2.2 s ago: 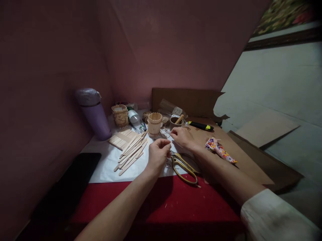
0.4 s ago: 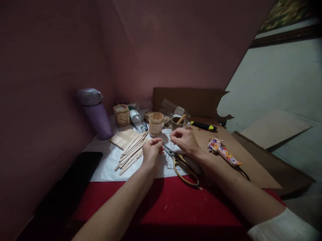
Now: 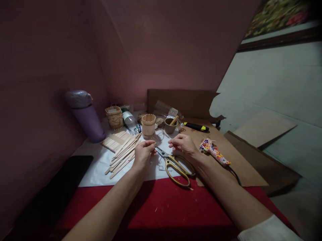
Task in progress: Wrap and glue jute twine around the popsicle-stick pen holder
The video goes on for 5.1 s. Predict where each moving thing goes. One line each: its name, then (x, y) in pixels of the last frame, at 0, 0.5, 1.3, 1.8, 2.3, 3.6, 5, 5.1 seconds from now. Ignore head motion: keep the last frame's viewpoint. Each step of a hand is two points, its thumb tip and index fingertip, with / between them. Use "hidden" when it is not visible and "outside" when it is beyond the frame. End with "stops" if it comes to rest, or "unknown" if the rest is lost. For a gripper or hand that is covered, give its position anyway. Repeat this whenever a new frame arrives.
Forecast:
short wooden stick piece: (155, 143) (161, 144) (163, 145) stops
thin wooden stick piece: (169, 142) (166, 144) (164, 147) stops
left hand: (158, 144)/(155, 142) (165, 146)/(161, 143) (167, 147)/(164, 145) (165, 148)/(163, 146) (163, 148)/(164, 147) (162, 147)/(159, 144) (165, 147)/(159, 144) (165, 147)/(160, 145)
right hand: (169, 140)/(173, 142) (167, 145)/(167, 144) (164, 149)/(165, 148) (165, 146)/(166, 147) (167, 150)/(164, 152) (168, 149)/(162, 150) (165, 148)/(166, 148) (165, 148)/(166, 148)

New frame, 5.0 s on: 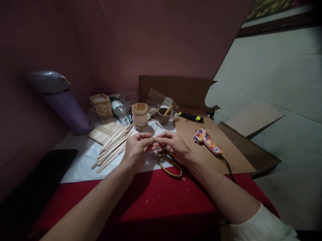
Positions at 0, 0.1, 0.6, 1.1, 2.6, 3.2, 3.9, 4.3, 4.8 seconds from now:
left hand: (157, 138)/(151, 136) (157, 138)/(151, 136) (157, 139)/(152, 136) (156, 137)/(152, 135) (153, 131)/(149, 135) (161, 137)/(157, 136) (162, 138)/(157, 136) (161, 138)/(157, 136) (159, 137)/(157, 135)

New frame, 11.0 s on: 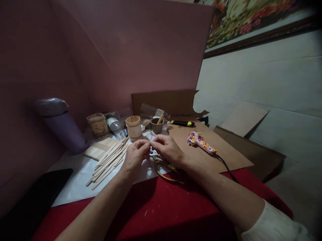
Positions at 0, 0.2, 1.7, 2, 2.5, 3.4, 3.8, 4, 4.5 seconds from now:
floral-patterned hot glue gun: (200, 143) (200, 143) (193, 151) (194, 154) (191, 159) stops
short wooden stick piece: (150, 143) (149, 142) (163, 153) stops
thin wooden stick piece: (150, 141) (155, 134) hidden hidden hidden hidden hidden hidden hidden
left hand: (153, 143)/(150, 145) (153, 141)/(150, 144) (164, 152)/(163, 157) (164, 153)/(162, 158) (164, 153)/(169, 154) (164, 153)/(164, 157) (164, 153)/(168, 155) (164, 154)/(166, 156) (166, 155)/(165, 158)
right hand: (149, 142)/(153, 148) (159, 136)/(159, 141) (192, 159)/(196, 174) (187, 161)/(191, 172) (181, 169)/(178, 159) stops

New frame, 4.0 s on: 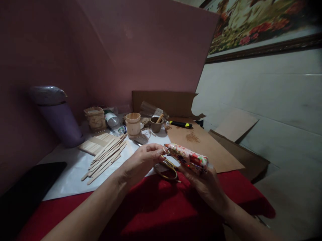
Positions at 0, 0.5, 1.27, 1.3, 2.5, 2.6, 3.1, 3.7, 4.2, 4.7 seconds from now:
floral-patterned hot glue gun: (189, 158) (190, 158) (195, 153) (194, 153) (187, 155) stops
right hand: (179, 166)/(176, 158) (179, 166)/(176, 158) (189, 158)/(188, 171) (190, 157)/(188, 170) (187, 157)/(181, 165) (187, 157)/(181, 166) (188, 157)/(181, 166) (186, 156)/(184, 170) stops

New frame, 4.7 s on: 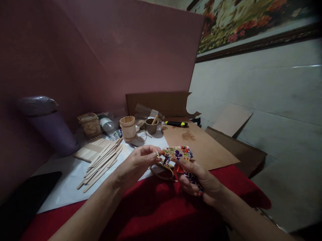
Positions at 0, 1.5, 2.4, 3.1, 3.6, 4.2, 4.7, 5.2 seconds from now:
right hand: (179, 158)/(177, 170) (178, 158)/(175, 167) (175, 157)/(173, 168) (174, 158)/(173, 169) (176, 159)/(173, 170) (181, 156)/(177, 177) stops

